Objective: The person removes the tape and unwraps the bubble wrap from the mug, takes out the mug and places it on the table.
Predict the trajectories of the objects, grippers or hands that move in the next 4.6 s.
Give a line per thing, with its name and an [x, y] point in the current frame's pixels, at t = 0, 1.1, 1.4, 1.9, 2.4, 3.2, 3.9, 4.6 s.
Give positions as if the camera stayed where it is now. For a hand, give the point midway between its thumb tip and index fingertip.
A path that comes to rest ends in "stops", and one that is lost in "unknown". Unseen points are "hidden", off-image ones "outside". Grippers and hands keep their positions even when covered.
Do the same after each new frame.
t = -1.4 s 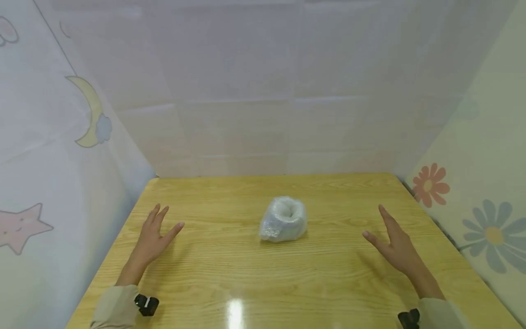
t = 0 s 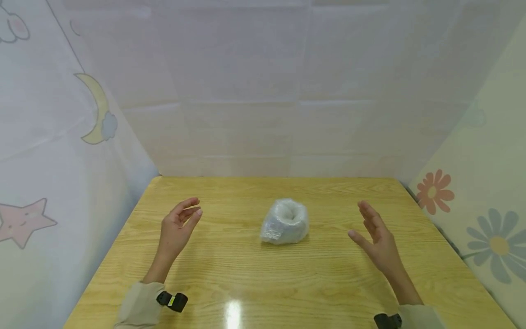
left hand: [204, 207] [227, 217] [233, 222] [244, 225] [251, 226] [260, 229] [268, 228] [272, 226]
right hand: [363, 219] [335, 223] [331, 223] [324, 226] [319, 227] [310, 227] [307, 222] [304, 224]

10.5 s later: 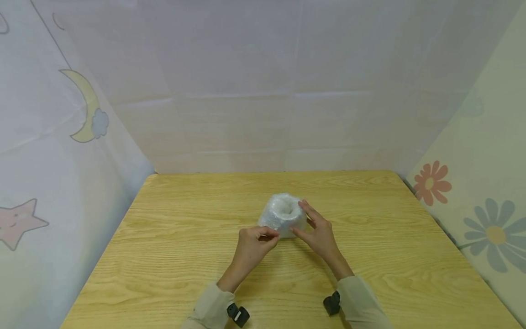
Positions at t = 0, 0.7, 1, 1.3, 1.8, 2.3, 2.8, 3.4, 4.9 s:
left hand: [285, 238] [278, 236] [274, 230] [272, 223] [275, 224] [278, 224] [276, 222] stops

